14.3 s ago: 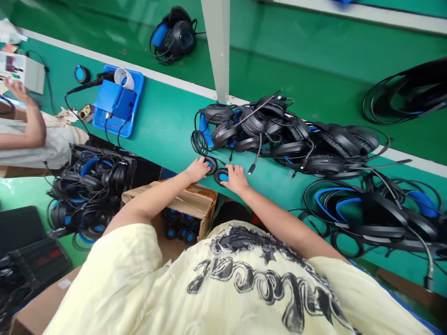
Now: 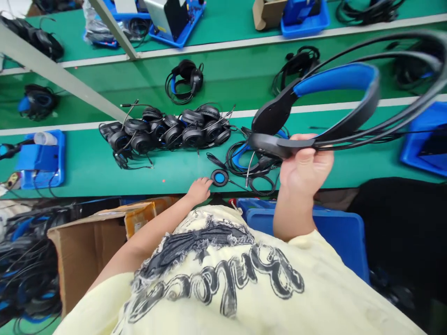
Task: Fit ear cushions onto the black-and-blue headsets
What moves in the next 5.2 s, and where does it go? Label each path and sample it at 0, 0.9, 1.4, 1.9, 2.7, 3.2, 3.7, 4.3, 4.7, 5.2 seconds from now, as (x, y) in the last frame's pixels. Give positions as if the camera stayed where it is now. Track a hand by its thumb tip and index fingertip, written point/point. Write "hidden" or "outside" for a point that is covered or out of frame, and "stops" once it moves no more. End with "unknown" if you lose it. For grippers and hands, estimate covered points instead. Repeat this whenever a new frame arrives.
black-and-blue headset: (328, 104) (214, 135) (216, 162) (215, 161) (213, 159) (225, 156) (237, 152) (240, 158) stops
black-and-blue headset: (117, 141) (117, 141) (117, 141) (117, 141) (117, 141) (117, 141) (117, 141) (117, 141) (117, 141) (103, 149)
black ear cushion with blue center: (219, 177) (179, 173) (176, 176) (175, 178) (174, 177) (174, 177) (175, 179) (174, 183) stops
left hand: (207, 191)/(213, 183) (182, 184)/(185, 178) (181, 188)/(182, 180) (180, 189)/(181, 182) unknown
right hand: (302, 151)/(295, 139) (233, 171)/(233, 166) (221, 184)/(221, 181) unknown

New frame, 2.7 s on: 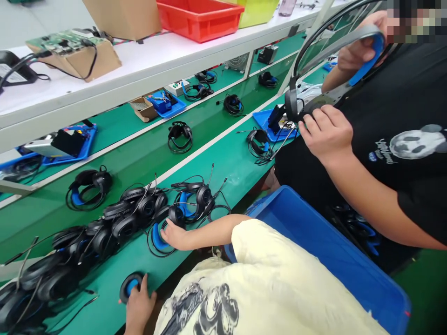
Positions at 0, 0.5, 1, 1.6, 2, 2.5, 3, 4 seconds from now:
black-and-blue headset: (166, 231) (175, 219) (183, 209) (188, 212) stops
black-and-blue headset: (24, 302) (24, 302) (24, 302) (24, 302) (24, 302) outside outside hidden
black ear cushion with blue center: (133, 286) (134, 285) (134, 288) (132, 296) stops

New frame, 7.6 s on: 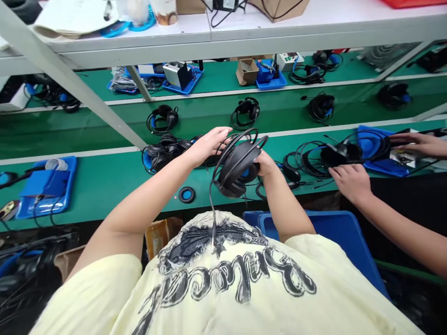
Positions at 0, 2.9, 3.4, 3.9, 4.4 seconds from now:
large blue plastic crate: (335, 242) (388, 305) outside outside outside
right hand: (247, 159)/(243, 147) outside unknown

